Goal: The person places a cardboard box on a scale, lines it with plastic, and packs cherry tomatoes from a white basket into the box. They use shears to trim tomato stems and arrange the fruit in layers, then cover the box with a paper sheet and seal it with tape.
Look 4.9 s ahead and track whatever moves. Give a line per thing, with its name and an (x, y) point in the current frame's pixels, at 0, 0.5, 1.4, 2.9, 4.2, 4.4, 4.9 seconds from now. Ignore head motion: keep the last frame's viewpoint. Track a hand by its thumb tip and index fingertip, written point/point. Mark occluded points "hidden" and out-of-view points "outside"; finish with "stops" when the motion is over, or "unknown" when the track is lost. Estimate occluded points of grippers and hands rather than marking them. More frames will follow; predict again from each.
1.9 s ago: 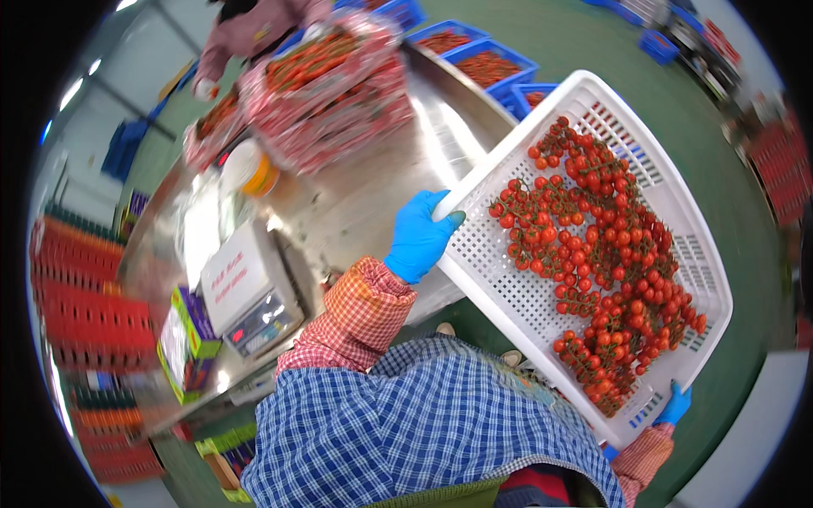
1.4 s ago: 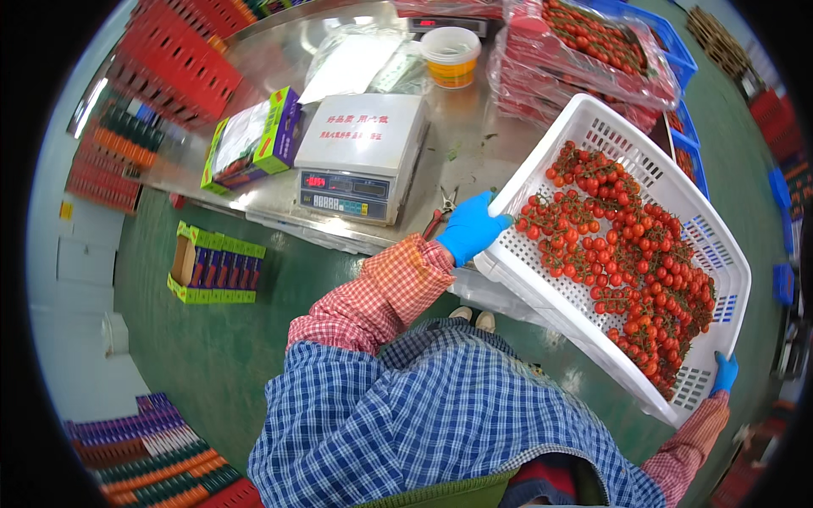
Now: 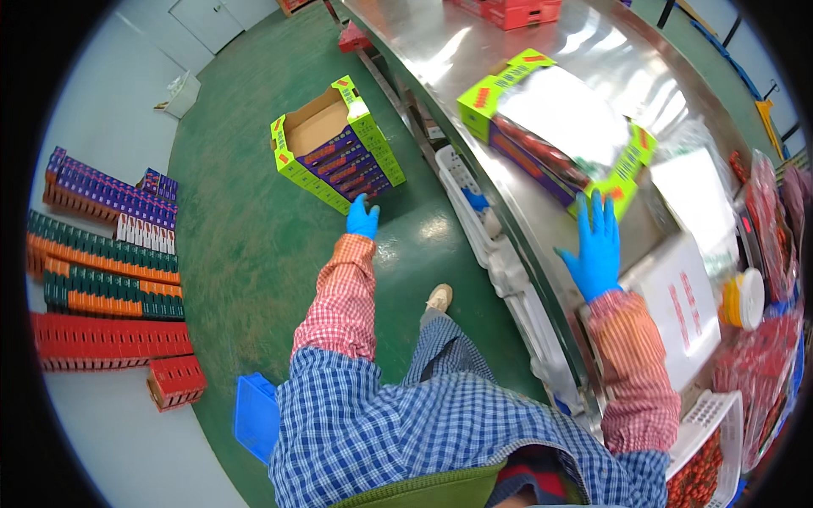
packed green and purple box with white cover: (556, 131) (673, 241) hidden (318, 66) stops
open green and purple cardboard box: (320, 127) (318, 191) (599, 35) (569, 132) stops
clear plastic liner bag: hidden hidden hidden (613, 298) (576, 272) (576, 184) (576, 117)
left hand: (378, 209)/(364, 195) (359, 227)/(341, 203) (532, 122)/(554, 115) (582, 274)/(590, 266) (497, 185)/(526, 172) (422, 24)/(428, 20) outside
right hand: (570, 251)/(589, 202) (665, 301)/(696, 270) (503, 278)/(523, 241) (518, 336)/(540, 321) (711, 298)/(712, 279) (752, 279)/(760, 245) (779, 342)/(786, 329)

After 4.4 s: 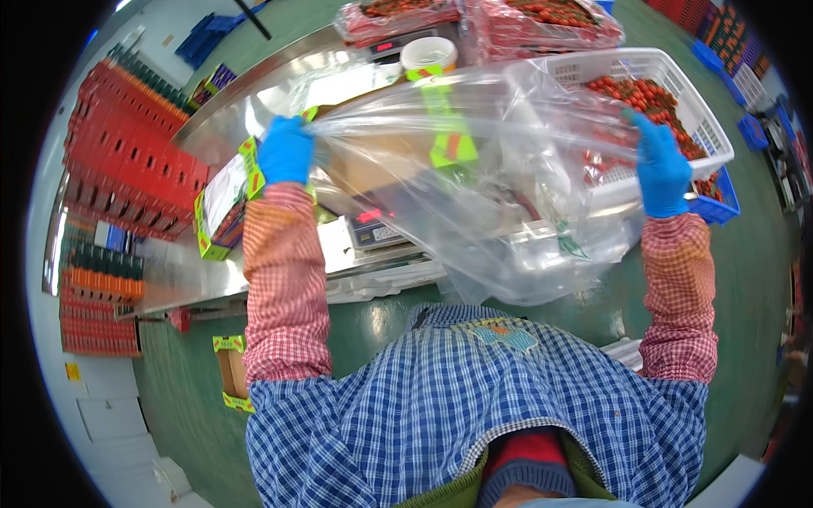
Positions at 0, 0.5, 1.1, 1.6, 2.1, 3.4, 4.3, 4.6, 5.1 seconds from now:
open green and purple cardboard box: (381, 152) (381, 152) (381, 152) (381, 152) (381, 152) (481, 233) (506, 167) (498, 170) (498, 170)
clear plastic liner bag: (489, 178) (472, 136) (454, 181) (447, 203) (472, 182) (484, 206) (517, 166) (492, 181) (534, 158)
left hand: (301, 131)/(302, 124) (205, 145)/(214, 141) (307, 176)/(333, 127) (404, 210)/(402, 162) (446, 213)/(441, 189) (350, 249)/(348, 241) (406, 228)/(401, 211) (391, 297)/(393, 290) (429, 207)/(429, 192)
right hand: (645, 135)/(633, 113) (704, 145)/(703, 132) (456, 197)/(452, 153) (476, 213)/(461, 176) (491, 200)/(478, 181) (600, 206)/(593, 203) (586, 238)/(586, 235) (575, 235)/(575, 232) (542, 170)/(533, 156)

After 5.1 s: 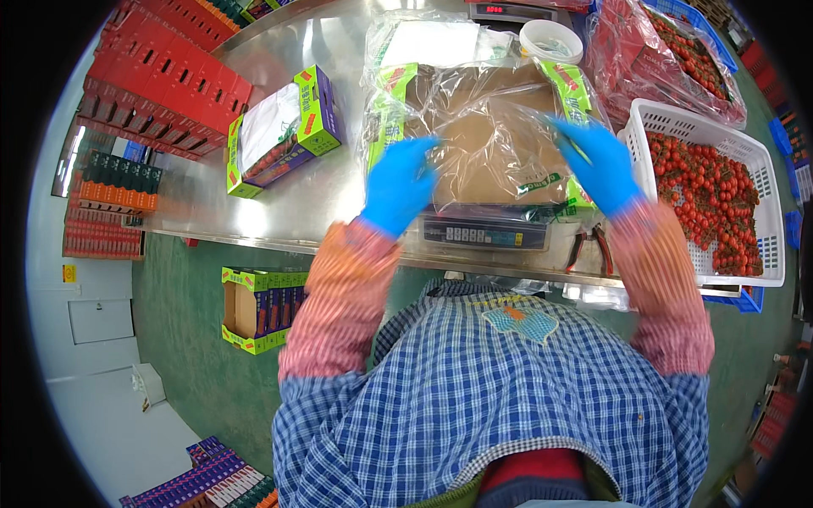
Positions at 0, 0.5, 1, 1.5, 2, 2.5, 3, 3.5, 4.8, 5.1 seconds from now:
clear plastic liner bag: (485, 140) (487, 145) (498, 151) (494, 180) stops
white paper sheet: (429, 44) (429, 44) (429, 44) (429, 44) (453, 86) (447, 89) (435, 92) (445, 83) (566, 168) (515, 155)
left hand: (422, 168)/(425, 150) (460, 130)/(446, 117) (496, 106)/(495, 79) (441, 119)/(454, 123) (435, 159)/(434, 154) (439, 158)/(426, 152) (431, 149)/(433, 152) (487, 42)/(496, 40) (547, 153)/(538, 108) (482, 179)/(484, 143)
right hand: (567, 146)/(558, 126) (502, 137)/(513, 113) (535, 197)/(563, 143) (573, 209)/(570, 199) (484, 120)/(483, 110) (483, 113)/(478, 102) (457, 116)/(458, 103) (533, 65)/(518, 26) (618, 136)/(600, 124) (558, 134)/(534, 120)

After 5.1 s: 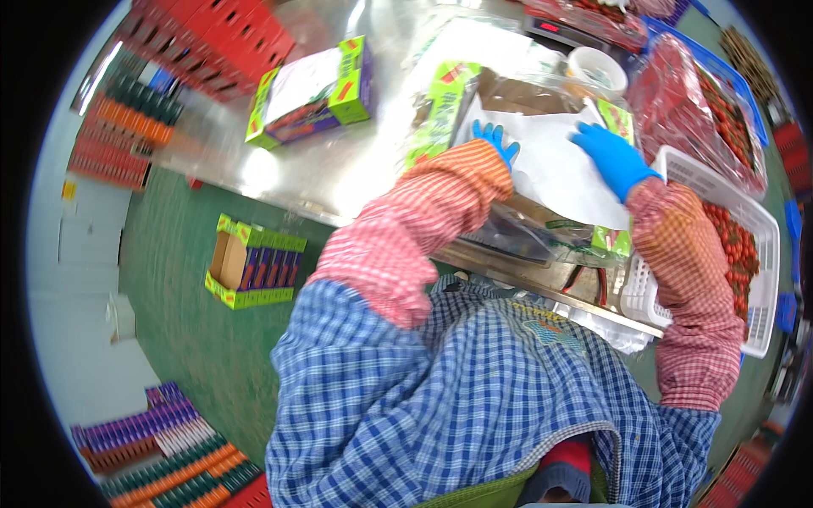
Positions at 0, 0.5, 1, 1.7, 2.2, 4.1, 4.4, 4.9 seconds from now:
white paper sheet: (549, 163) (518, 165) (514, 168) (494, 134) stops
cherry tomato cluster: hidden hidden hidden hidden hidden (487, 71) (622, 58) outside
left hand: (503, 180)/(513, 145) (492, 188)/(522, 139) (517, 173)/(503, 118) (428, 169)/(453, 113) (483, 123)/(502, 89) (490, 44)/(505, 58) (636, 58)/(635, 54) outside
right hand: (594, 152)/(573, 132) (527, 164)/(562, 133) (545, 194)/(545, 185) (501, 183)/(525, 151) (626, 153)/(631, 136) (497, 190)/(480, 171) (624, 212)/(614, 187) (599, 211)/(580, 189)

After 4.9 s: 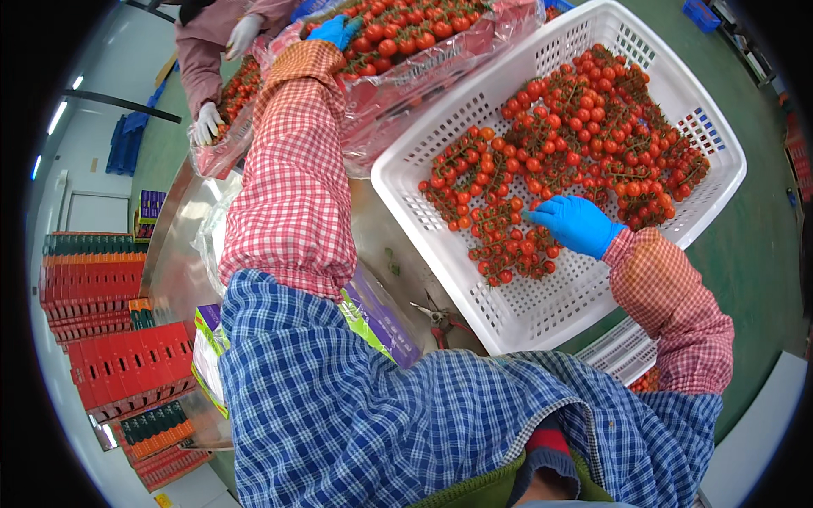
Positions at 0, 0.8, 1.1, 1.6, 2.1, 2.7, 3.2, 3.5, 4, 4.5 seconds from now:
cherry tomato cluster: (467, 152) (480, 132) (362, 173) (360, 227) (389, 257) (373, 301) stops
cherry tomato cluster: hidden (532, 151) (515, 172) (417, 236) (456, 241) (452, 257) stops
cherry tomato cluster: hidden hidden hidden hidden hidden (609, 183) (589, 175) (587, 133) (358, 221) (368, 260)
cherry tomato cluster: hidden hidden hidden hidden hidden hidden (593, 204) (649, 165) (432, 212) (436, 229)
left hand: (360, 27)/(357, 10) (484, 144)/(470, 127) (347, 164)/(378, 135) (359, 214)/(362, 212) (385, 253)/(407, 233) (425, 193)/(439, 181) (579, 191)/(593, 166) (577, 129)/(600, 120) (359, 212)/(353, 196) (371, 262)/(380, 244)
right hand: (558, 226)/(533, 214) (543, 142)/(533, 133) (521, 153)/(505, 136) (445, 219)/(432, 206) (476, 224)/(472, 218) (521, 198)/(508, 186) (602, 213)/(597, 203) (657, 177)/(634, 162) (460, 227)/(420, 192) (451, 226)/(429, 213)

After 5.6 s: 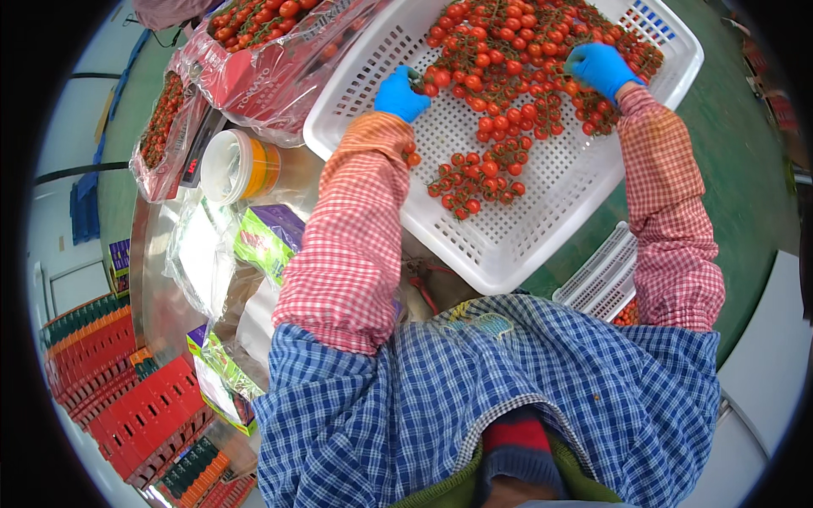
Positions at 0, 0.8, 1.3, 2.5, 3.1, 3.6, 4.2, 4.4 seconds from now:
cherry tomato cluster: (429, 83) (279, 331) (331, 322) hidden hidden (303, 341) (303, 341) hidden
cherry tomato cluster: (587, 99) (583, 81) (321, 228) hidden hidden (306, 302) stops
cherry tomato cluster: hidden hidden hidden (467, 60) (302, 205) (278, 302) (278, 313) hidden
cherry tomato cluster: hidden hidden hidden (468, 133) (422, 185) (291, 286) (281, 264) hidden
left hand: (427, 98)/(416, 77) (285, 331)/(273, 290) (334, 329)/(322, 289) (458, 80)/(443, 42) (280, 195)/(315, 165) (297, 305)/(272, 285) (264, 291)/(252, 271) (284, 215)/(280, 191)
right hand: (567, 69)/(568, 69) (576, 72)/(571, 69) (317, 231)/(316, 224) (476, 131)/(447, 119) (432, 193)/(388, 154) (294, 270)/(269, 282) (304, 276)/(288, 279) (403, 122)/(391, 114)

